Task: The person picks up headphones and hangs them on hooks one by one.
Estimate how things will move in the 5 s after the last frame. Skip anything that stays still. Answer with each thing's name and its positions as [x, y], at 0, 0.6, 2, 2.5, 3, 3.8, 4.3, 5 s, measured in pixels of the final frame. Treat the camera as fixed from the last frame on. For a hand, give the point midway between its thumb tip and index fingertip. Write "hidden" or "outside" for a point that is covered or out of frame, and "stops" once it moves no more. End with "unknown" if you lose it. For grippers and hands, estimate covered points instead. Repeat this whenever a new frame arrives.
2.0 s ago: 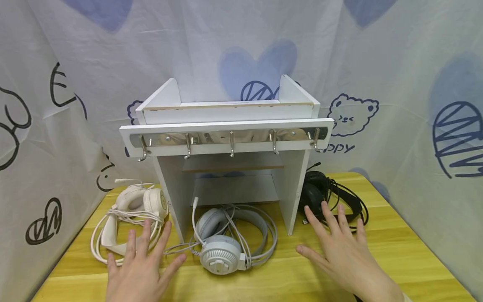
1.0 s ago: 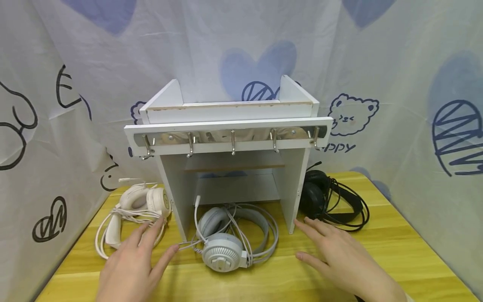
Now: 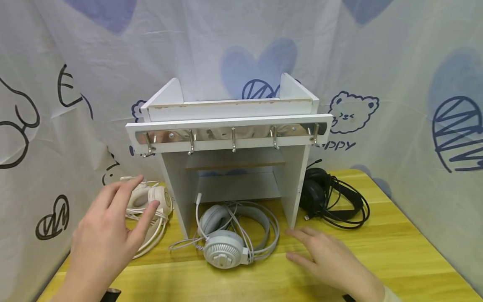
left hand: [153, 188] [155, 162] [182, 122] [184, 119] [186, 120] stops
right hand: [280, 238] [279, 239] [277, 235] [276, 234] [275, 233] [270, 221] stops

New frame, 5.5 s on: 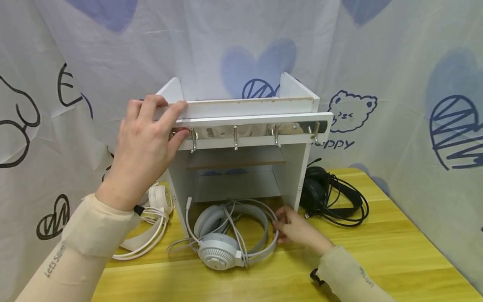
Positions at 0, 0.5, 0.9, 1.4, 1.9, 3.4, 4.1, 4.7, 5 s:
light gray headset: [231, 232] [230, 234] [233, 236] [240, 239] [245, 242] [260, 246] [268, 237] [281, 223] [287, 218]
right hand: [271, 217] [269, 212] [270, 210] [272, 207] [273, 203] [272, 192] [273, 187] [280, 181] [286, 175]

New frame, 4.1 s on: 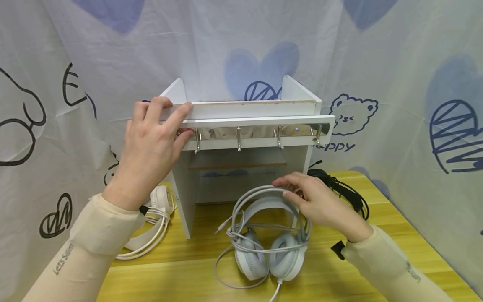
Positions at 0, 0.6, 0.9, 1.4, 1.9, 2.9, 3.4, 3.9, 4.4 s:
light gray headset: [270, 237] [283, 223] [289, 218] [298, 216] [307, 213] [316, 190] [316, 192] [313, 189] [311, 189]
right hand: [275, 188] [282, 182] [288, 176] [297, 172] [305, 166] [318, 143] [318, 147] stops

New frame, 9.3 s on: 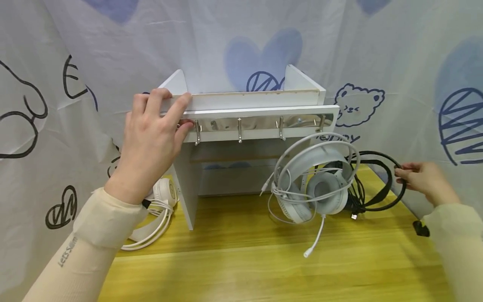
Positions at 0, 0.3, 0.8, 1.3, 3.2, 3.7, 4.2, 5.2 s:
black headset: [364, 185] [368, 181] [374, 179] [390, 179] hidden hidden hidden [347, 233]
right hand: [389, 166] [388, 157] [392, 150] [407, 146] unknown

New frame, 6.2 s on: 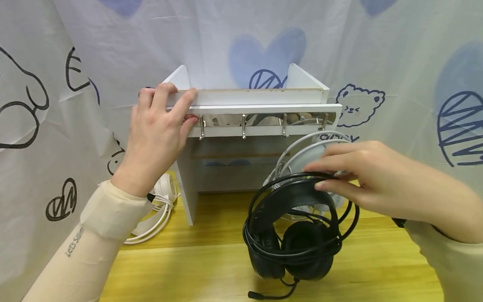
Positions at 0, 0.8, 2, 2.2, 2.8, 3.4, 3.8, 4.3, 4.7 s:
black headset: [295, 228] [270, 224] [235, 189] [234, 186] [236, 183] stops
right hand: [306, 179] [276, 176] [241, 144] [238, 140] [236, 141] [237, 143] [239, 143] [240, 145] [243, 152]

